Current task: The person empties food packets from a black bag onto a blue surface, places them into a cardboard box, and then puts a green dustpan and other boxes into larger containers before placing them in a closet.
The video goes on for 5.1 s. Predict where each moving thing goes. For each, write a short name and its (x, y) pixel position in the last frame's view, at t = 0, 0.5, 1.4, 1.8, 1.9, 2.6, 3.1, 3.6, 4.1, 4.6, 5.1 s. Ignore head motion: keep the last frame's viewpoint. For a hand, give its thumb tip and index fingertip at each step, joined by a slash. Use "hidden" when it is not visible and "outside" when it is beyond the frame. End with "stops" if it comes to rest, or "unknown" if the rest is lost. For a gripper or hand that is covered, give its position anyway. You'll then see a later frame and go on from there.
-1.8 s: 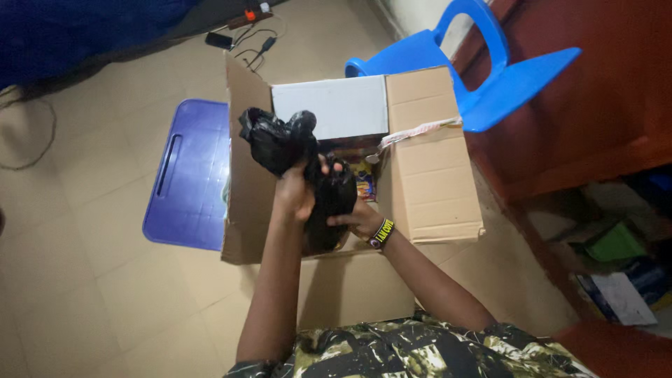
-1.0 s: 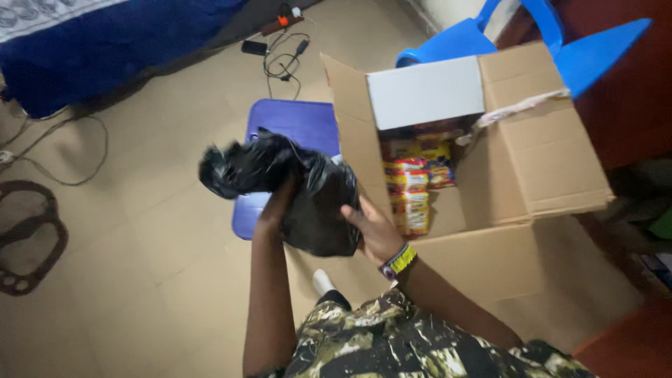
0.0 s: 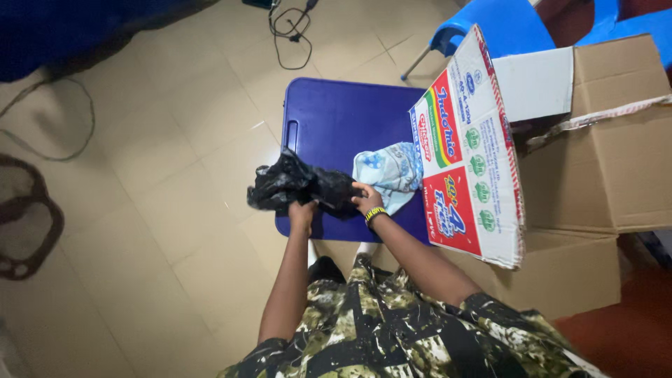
black plastic bag: (311, 188) (329, 185) (338, 218) (352, 210) (353, 210) (350, 221) (338, 219) (337, 211) (363, 211) (374, 234) (376, 220)
strip of yellow sachets: hidden hidden hidden hidden (344, 208) (339, 213) (331, 205) (330, 206) (342, 218) (348, 233) (340, 213)
left hand: (319, 197)/(312, 191) (349, 214)/(343, 200) (373, 251)/(365, 241) (343, 230)/(351, 218) (343, 233)/(351, 222) (328, 221)/(323, 222) (306, 194)/(305, 191) (330, 219)/(291, 189) (328, 228)/(313, 186) (335, 219)/(338, 200) (326, 235)/(330, 187)
right hand: (350, 197)/(351, 182) (344, 190)/(342, 188) (353, 194)/(348, 188) (377, 185)/(375, 185) (378, 186)/(380, 184) (346, 208)/(355, 203) (342, 207)/(337, 193) (349, 212)/(364, 184) (388, 178)/(385, 177) (349, 201)/(345, 192) (397, 158)/(399, 162)

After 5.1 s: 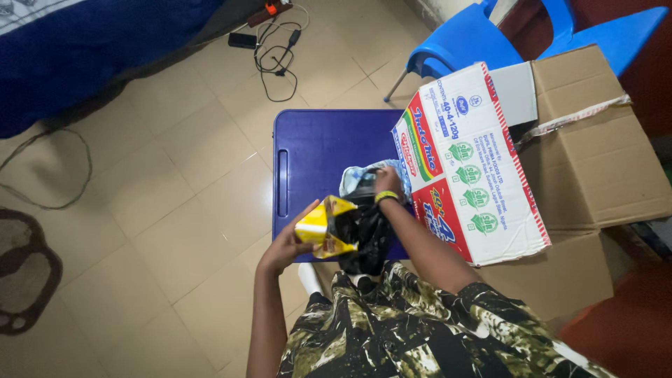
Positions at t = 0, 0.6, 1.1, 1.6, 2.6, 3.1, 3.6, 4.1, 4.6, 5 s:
black plastic bag: (365, 229) (334, 204) (358, 216) (358, 216) (361, 216) (345, 200) (344, 177) (341, 171) (357, 169) (357, 169)
strip of yellow sachets: (327, 227) (265, 186) (296, 194) (311, 191) (302, 169) (296, 170) (296, 170) (294, 173) (267, 204) (272, 216)
left hand: (316, 250)/(316, 202) (265, 210)/(247, 167) (282, 163)/(280, 141) (314, 189)/(307, 165) (313, 244)/(295, 222) (314, 206)/(313, 198) (315, 180)/(309, 175) (297, 223)/(289, 221) (276, 224)/(273, 208) (263, 200)/(254, 179)
right hand: (380, 165)/(382, 169) (339, 192)/(340, 163) (302, 230)/(289, 214) (307, 248)/(302, 243) (332, 213)/(336, 193) (364, 177)/(355, 165) (342, 200)/(336, 184) (339, 189)/(332, 181) (292, 242)/(273, 168) (286, 210)/(284, 180)

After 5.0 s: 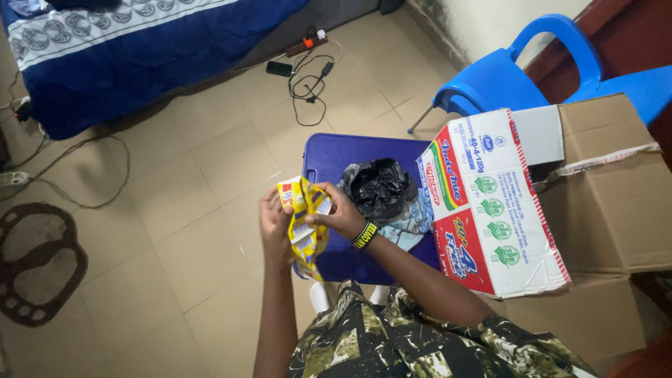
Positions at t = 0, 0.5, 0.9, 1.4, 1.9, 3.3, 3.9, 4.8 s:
black plastic bag: (378, 189) (378, 189) (378, 189) (364, 192) (349, 199) (344, 161) (344, 166) (344, 166)
strip of yellow sachets: (304, 220) (318, 205) (334, 201) (402, 155) (359, 203) (337, 172) hidden hidden
left hand: (289, 209)/(280, 190) (320, 211)/(320, 190) (325, 210)/(334, 206) (351, 191)/(328, 188) (312, 209)/(311, 205) (333, 193)/(324, 170) (494, 230)/(500, 209) (432, 220)/(436, 200)
right hand: (309, 220)/(308, 192) (355, 182)/(353, 173) (338, 235)/(343, 204) (383, 186)/(392, 171) (364, 226)/(370, 199) (362, 190)/(363, 172) (438, 262)/(442, 229) (409, 231)/(402, 223)

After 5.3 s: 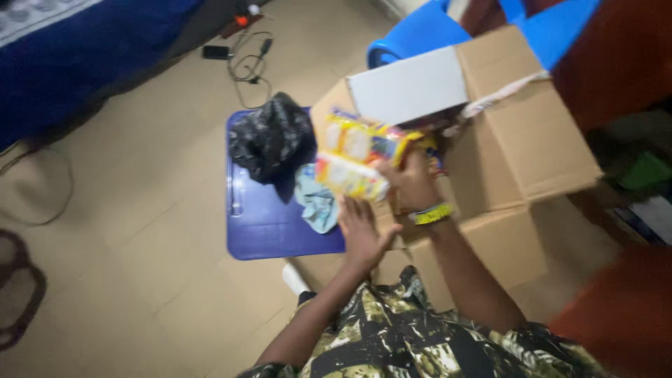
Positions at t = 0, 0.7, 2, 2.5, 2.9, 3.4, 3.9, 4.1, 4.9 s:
pair of yellow noodle packets: (359, 155) (292, 221) (274, 233) hidden hidden hidden hidden hidden hidden
pair of yellow noodle packets: (402, 170) (402, 170) (284, 195) (286, 215) (280, 235) (280, 235) (280, 235) (280, 235) hidden
yellow noodle packet: (392, 166) (392, 166) (392, 166) (392, 166) (392, 166) (398, 162) (270, 223) (264, 233) (258, 221)
left hand: (396, 227)/(358, 193) (422, 229)/(382, 192) (389, 215)/(387, 212) (404, 217)/(372, 187) (394, 218)/(364, 193) (395, 218)/(362, 192) (399, 219)/(364, 194) (405, 216)/(365, 193) (373, 221)/(344, 194)
right hand: (378, 165)/(381, 146) (287, 213)/(289, 214) (293, 187)/(291, 182) (291, 216)/(299, 210) (388, 129)/(389, 135) (398, 167)/(402, 158) (286, 223)/(273, 210) (275, 237)/(264, 238) (396, 146)/(399, 146)

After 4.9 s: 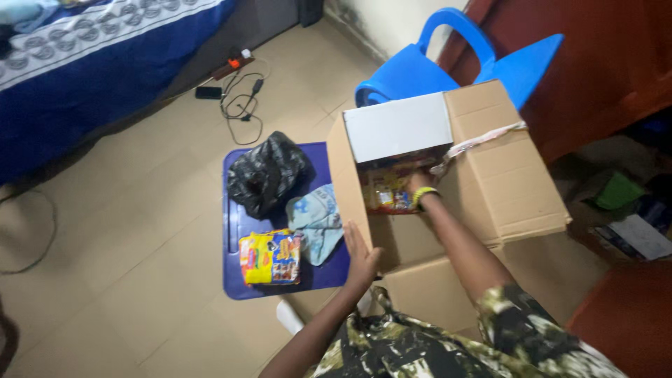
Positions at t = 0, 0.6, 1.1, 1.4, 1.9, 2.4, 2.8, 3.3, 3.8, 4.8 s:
yellow noodle packet: (386, 193) (388, 192) (388, 193) (294, 221) (269, 244) (255, 247) (255, 247) (255, 247) hidden hidden
yellow noodle packet: (414, 193) (414, 193) (414, 193) (414, 193) (414, 193) (414, 193) (390, 192) (376, 184) (242, 239) (245, 253)
left hand: (380, 250)/(351, 223) (374, 247)/(346, 218) (366, 234)/(336, 215) (266, 238)/(265, 225) (264, 246)/(250, 240) (359, 228)/(353, 206) (356, 240)/(363, 223) (361, 229)/(340, 197) (370, 233)/(349, 200) (356, 232)/(338, 200)
right hand: (400, 177)/(402, 176) (370, 196)/(379, 190) (384, 209)/(404, 193) (318, 231)/(331, 212) (298, 269)/(280, 261) (391, 179)/(388, 179) (386, 184)/(386, 185) (386, 208)/(393, 191) (251, 255)/(250, 245) (378, 180)/(380, 180)

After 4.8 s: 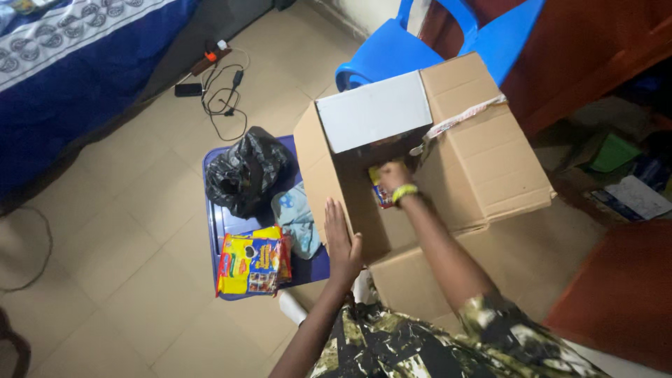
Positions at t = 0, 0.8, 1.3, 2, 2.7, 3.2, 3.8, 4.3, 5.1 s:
yellow noodle packet: (384, 185) (380, 174) (219, 215) (226, 227) stops
yellow noodle packet: hidden hidden hidden hidden hidden (353, 193) (221, 215) (236, 221) (225, 196)
left hand: (359, 234)/(336, 202) (370, 234)/(336, 205) (388, 255)/(357, 219) (384, 253)/(354, 211) (366, 237)/(362, 207) (345, 224)/(318, 202) (363, 266)/(355, 237) (372, 258)/(357, 234) (343, 226)/(351, 189)
right hand: (376, 171)/(378, 171) (387, 174)/(406, 156) (249, 208)/(240, 192) (301, 189)/(303, 190) (387, 155)/(390, 152) (360, 207)/(375, 188) (248, 233)/(236, 220) (280, 234)/(267, 227) (362, 156)/(365, 156)

